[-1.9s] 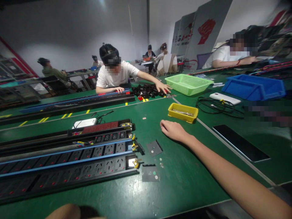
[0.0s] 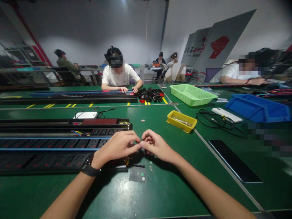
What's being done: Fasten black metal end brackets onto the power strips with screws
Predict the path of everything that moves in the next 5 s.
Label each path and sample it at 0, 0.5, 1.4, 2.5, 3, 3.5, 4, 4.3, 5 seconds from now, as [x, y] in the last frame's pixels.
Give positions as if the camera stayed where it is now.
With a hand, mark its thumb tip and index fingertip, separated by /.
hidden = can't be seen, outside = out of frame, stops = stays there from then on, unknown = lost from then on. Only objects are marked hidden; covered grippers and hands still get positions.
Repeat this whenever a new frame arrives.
left hand: [140, 145]/[140, 145] [126, 131]/[124, 133] [128, 132]/[126, 134] [127, 132]/[128, 132] [127, 133]/[128, 134] [128, 134]/[129, 132] [131, 133]/[128, 136] [130, 133]/[128, 135] [127, 132]/[127, 134]
right hand: [140, 145]/[143, 141] [151, 130]/[154, 133] [151, 132]/[153, 134] [151, 135]/[153, 137] stops

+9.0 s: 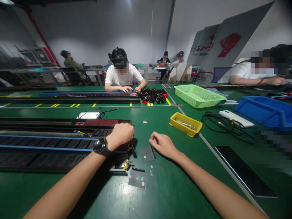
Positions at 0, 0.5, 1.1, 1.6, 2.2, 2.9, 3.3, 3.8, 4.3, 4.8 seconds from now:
right hand: [151, 140]/[152, 142] [151, 140]/[152, 142] [151, 140]/[152, 142] [151, 140]/[152, 142] [151, 140]/[152, 142] [151, 140]/[152, 142] [150, 137]/[152, 139] [131, 139]/[133, 137] [132, 140]/[133, 139] [132, 141]/[133, 139]

